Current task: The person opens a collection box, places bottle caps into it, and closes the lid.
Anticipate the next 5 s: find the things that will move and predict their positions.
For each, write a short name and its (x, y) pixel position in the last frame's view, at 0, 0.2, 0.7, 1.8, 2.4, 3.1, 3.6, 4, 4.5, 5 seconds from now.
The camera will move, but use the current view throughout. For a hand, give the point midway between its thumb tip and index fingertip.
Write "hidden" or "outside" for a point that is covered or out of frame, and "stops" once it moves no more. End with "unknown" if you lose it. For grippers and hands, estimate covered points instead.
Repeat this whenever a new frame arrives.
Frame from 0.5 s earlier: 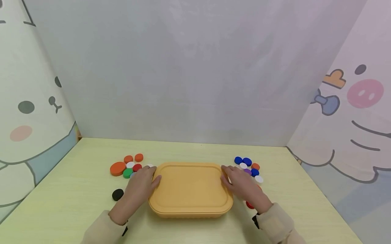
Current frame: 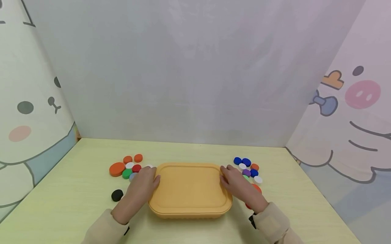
yellow plastic box lid: (191, 188) (191, 188) (190, 188) (190, 185) (191, 164) (190, 137) (189, 140) (188, 144) (187, 151) (187, 154)
left hand: (156, 180) (156, 181) (156, 180) (153, 176) (154, 156) (157, 123) (158, 131) (158, 143) (158, 158) (159, 164)
right hand: (220, 176) (220, 175) (220, 174) (221, 171) (224, 150) (224, 124) (220, 133) (217, 143) (213, 157) (212, 167)

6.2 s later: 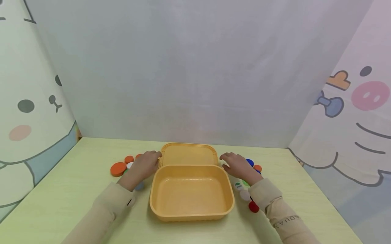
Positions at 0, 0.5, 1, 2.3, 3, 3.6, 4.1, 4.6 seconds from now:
white cap with green logo: (238, 186) (238, 186) (238, 186) (237, 179) (220, 172) (206, 185) stops
left hand: (158, 162) (162, 167) (162, 179) (157, 181) unknown
right hand: (222, 166) (232, 168) (237, 180) (236, 183) (220, 175) (206, 190) (205, 192) (218, 179)

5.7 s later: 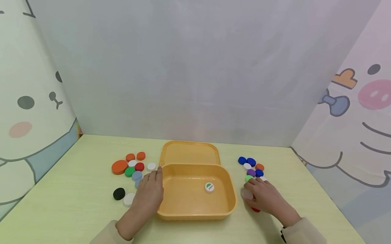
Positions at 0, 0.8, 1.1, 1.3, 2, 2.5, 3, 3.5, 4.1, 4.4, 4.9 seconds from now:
plain white bottle cap: (247, 194) (247, 183) (239, 173) (231, 174) (212, 191) (212, 196) (213, 198) stops
right hand: (246, 198) (246, 187) (240, 178) (232, 179) (212, 196) (210, 200) (211, 199) (219, 186) (243, 178) (249, 182) (250, 183)

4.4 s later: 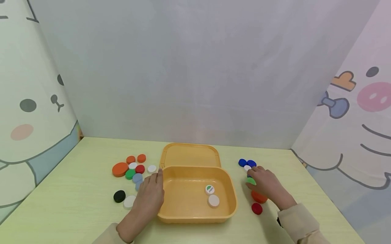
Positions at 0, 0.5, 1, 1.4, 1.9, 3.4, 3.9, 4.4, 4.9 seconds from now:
light green bottle cap: (251, 181) (251, 182) (250, 181) (245, 174) (223, 178) (203, 196) stops
right hand: (249, 184) (250, 185) (250, 185) (246, 179) (222, 181) (203, 197) (221, 187) (245, 187) (258, 195)

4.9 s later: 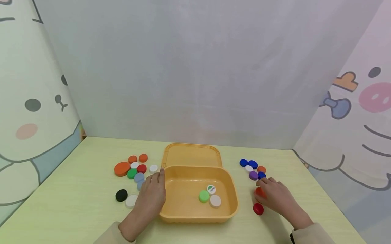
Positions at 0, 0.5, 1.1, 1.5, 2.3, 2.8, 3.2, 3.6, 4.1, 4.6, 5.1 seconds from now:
large orange bottle cap: (261, 194) (261, 194) (260, 193) (255, 185) (226, 180) (210, 183) (205, 185) stops
right hand: (258, 195) (260, 199) (259, 197) (253, 187) (223, 184) (207, 188) (201, 190) (198, 190) (200, 189) (215, 182) (239, 183)

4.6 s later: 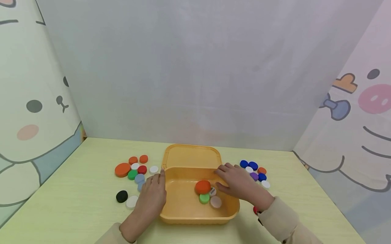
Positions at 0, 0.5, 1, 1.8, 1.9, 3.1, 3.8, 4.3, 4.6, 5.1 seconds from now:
red bottle cap: (256, 210) (256, 210) (256, 210) (259, 210) (259, 210) (244, 186) (225, 183) (220, 188) (219, 190) (220, 192)
right hand: (216, 183) (240, 184) (253, 197) (258, 216) (259, 217) (246, 192) (225, 189) (219, 194) (219, 196) (219, 198)

